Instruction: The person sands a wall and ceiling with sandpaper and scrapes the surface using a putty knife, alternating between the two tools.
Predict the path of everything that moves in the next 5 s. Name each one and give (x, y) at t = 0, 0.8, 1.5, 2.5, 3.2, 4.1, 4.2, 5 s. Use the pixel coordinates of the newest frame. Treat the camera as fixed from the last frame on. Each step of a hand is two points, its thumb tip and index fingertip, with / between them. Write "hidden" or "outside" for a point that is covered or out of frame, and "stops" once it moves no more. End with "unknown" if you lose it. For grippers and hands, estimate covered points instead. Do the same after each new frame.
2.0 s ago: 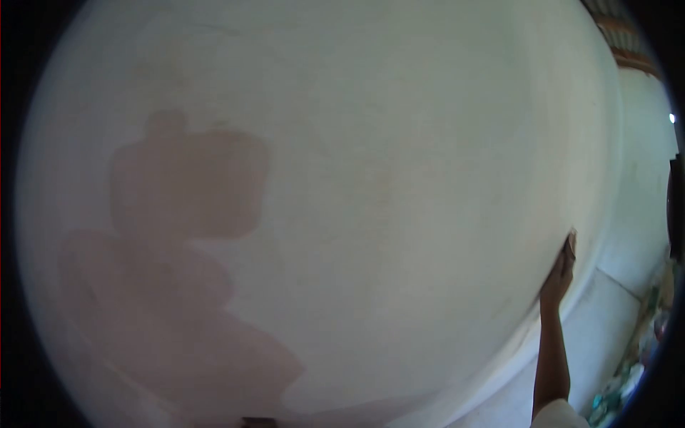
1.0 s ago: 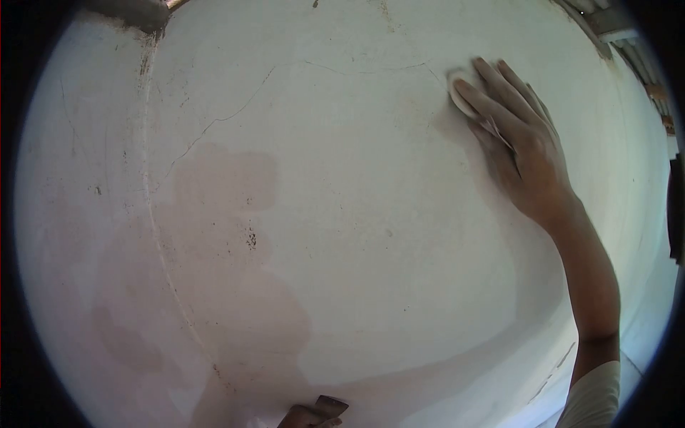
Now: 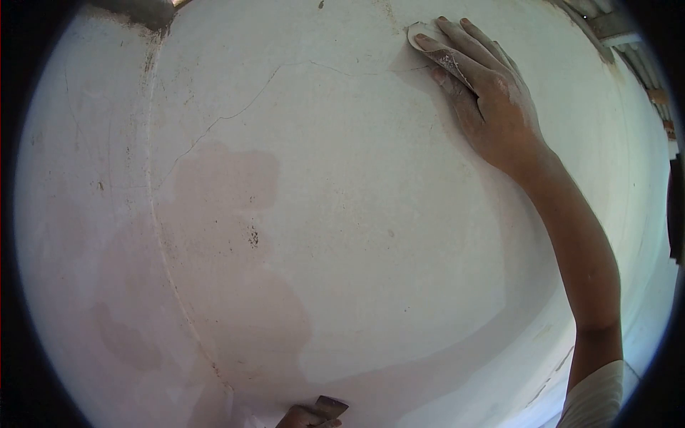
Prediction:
folded sandpaper sheet: (437, 50) (436, 53) (434, 54) (507, 96) (514, 96) (502, 25) (499, 13) (505, 12)
right hand: (441, 69)/(428, 39) (440, 73)/(429, 43) (439, 71)/(426, 41) (515, 115)/(504, 83) (519, 115)/(510, 82) (504, 39)/(499, 18) (498, 23)/(495, 5) (500, 20)/(508, 7)

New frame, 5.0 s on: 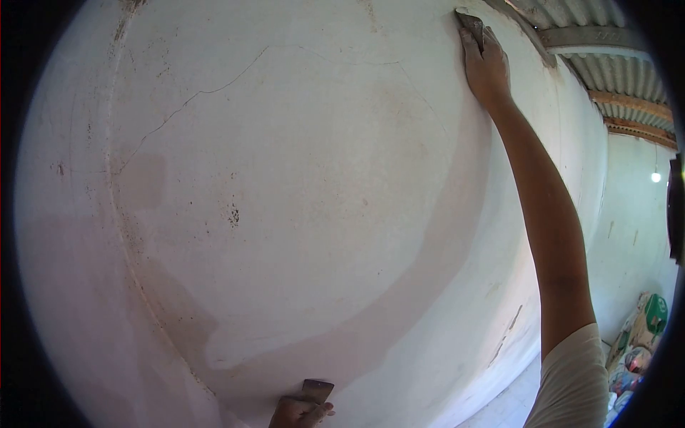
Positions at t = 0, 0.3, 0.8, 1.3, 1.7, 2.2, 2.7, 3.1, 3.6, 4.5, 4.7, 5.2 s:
folded sandpaper sheet: (471, 26) (470, 26) outside (184, 108) (188, 130) (179, 123) (162, 104) (257, 229) (161, 104) (210, 284) (237, 344) (249, 365)
metal putty knife: (312, 398) (312, 398) (311, 397) (311, 399) (311, 397) (312, 398) (311, 399) (310, 399) (311, 399) (313, 427) outside outside
left hand: (330, 404)/(325, 416) (329, 405)/(325, 418) (328, 404)/(318, 422) (327, 406)/(324, 418) (326, 405)/(327, 415) (326, 405)/(327, 416) (324, 404)/(326, 415) (326, 406)/(324, 416) (326, 407)/(324, 417) (328, 427)/outside outside outside
right hand: (466, 32)/(473, 21) (464, 33)/(471, 20) (337, 14)/outside (182, 139)/(158, 131) (185, 153)/(168, 147) (182, 138)/(151, 129) (171, 138)/(145, 122) (267, 255)/(229, 238) (167, 128)/(143, 115) (215, 316)/(185, 293) (250, 371)/(221, 354) (269, 385)/(239, 373)

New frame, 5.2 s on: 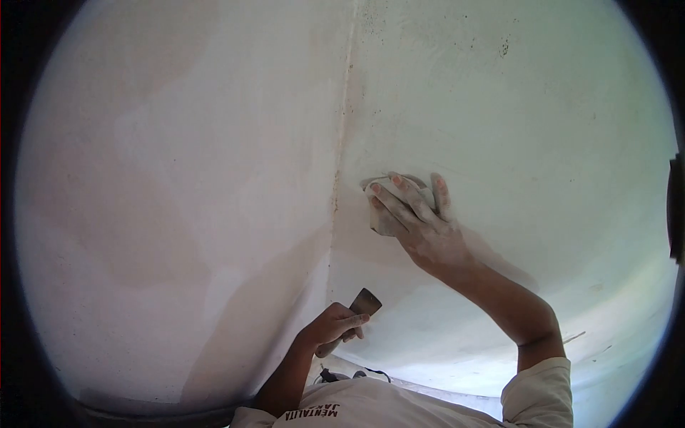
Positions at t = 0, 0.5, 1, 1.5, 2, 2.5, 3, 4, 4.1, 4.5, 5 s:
folded sandpaper sheet: (397, 202) (354, 258) (347, 315) (357, 307) (276, 309) (321, 349) (346, 334) (348, 332) (344, 330) (345, 327) (346, 323)
metal putty knife: (356, 311) (334, 327) (320, 324) (325, 327) (342, 343) (345, 255) (343, 247) (344, 245) (343, 246) (344, 246) (345, 233)
left hand: (369, 317)/(361, 337) (344, 329)/(344, 346) (324, 324)/(339, 326) (338, 326)/(348, 319) (282, 349)/(281, 332) (311, 328)/(310, 325) (331, 296)/(344, 298) (332, 296)/(344, 295) (330, 297)/(341, 295) (329, 291)/(342, 294) (330, 287)/(344, 289)
right hand: (398, 232)/(382, 203) (361, 277)/(349, 258) (353, 309)/(339, 304) (335, 353)/(332, 341) (346, 356)/(340, 346) (339, 258)/(340, 249) (337, 244)/(338, 245) (340, 238)/(338, 242) (338, 239)/(336, 243) (338, 237)/(337, 238) (340, 232)/(339, 235)

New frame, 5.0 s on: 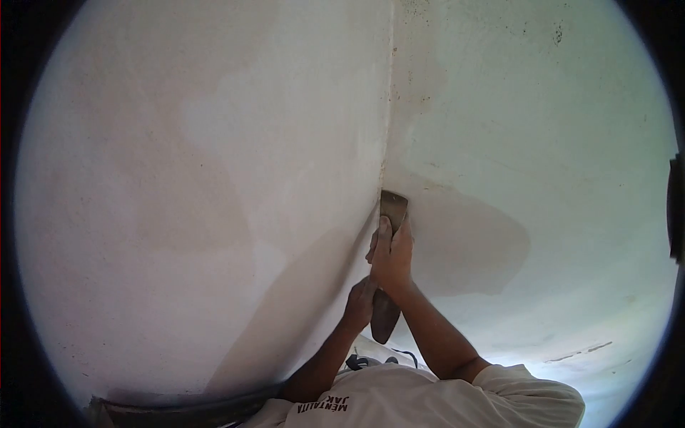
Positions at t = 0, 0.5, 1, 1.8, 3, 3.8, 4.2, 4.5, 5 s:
folded sandpaper sheet: (384, 316) (382, 319) (382, 322) (376, 322) (368, 320) (377, 336) (388, 331) (395, 331) (412, 278)
metal putty knife: (390, 225) (387, 227) (389, 232) (387, 229) (384, 223) (403, 249) (348, 281) (324, 317) (219, 368)
left hand: (371, 278)/(385, 280) (370, 278)/(387, 284) (370, 278)/(387, 279) (367, 280)/(381, 277) (358, 275)/(377, 279) (386, 300)/(393, 304) (390, 308)/(389, 296) (386, 326)/(378, 307) (278, 353)/(273, 347)
right hand: (384, 223)/(384, 226) (382, 223)/(382, 225) (382, 224)/(381, 223) (381, 225)/(380, 226) (375, 217)/(371, 225) (394, 239)/(386, 243) (408, 330)/(398, 281) (387, 347)/(387, 326) (413, 288)/(419, 275)

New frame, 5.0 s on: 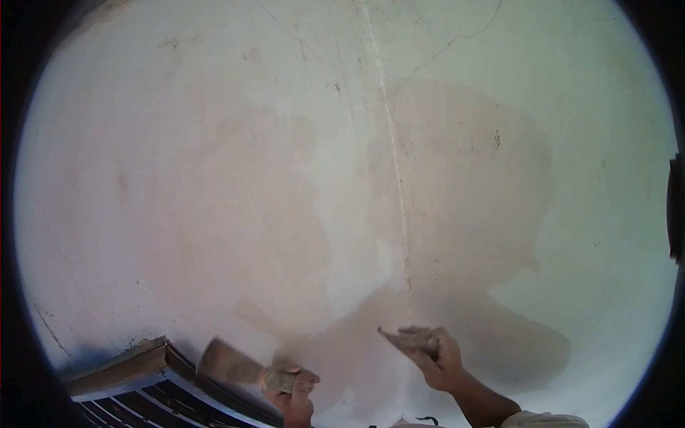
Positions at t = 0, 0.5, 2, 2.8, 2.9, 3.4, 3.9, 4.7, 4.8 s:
folded sandpaper sheet: (411, 342) (345, 187) (334, 109) (243, 75) (229, 65) (157, 78) (152, 75) (102, 135) (55, 243)
metal putty knife: (255, 372) (266, 387) (240, 395) (235, 395) (233, 395) (249, 400) (259, 392) outside outside
left hand: (301, 375)/(300, 373) (287, 392)/(291, 395) (280, 396)/(276, 396) (269, 409)/(273, 395) (270, 408)/(273, 394) (279, 407)/(276, 403) (281, 407)/(281, 401) outside outside
right hand: (411, 350)/(416, 341) (353, 213)/(345, 188) (332, 128)/(330, 105) (255, 102)/(233, 75) (239, 91)/(216, 68) (171, 87)/(150, 78) (164, 85)/(141, 74) (121, 137)/(91, 133) (72, 238)/(48, 250)

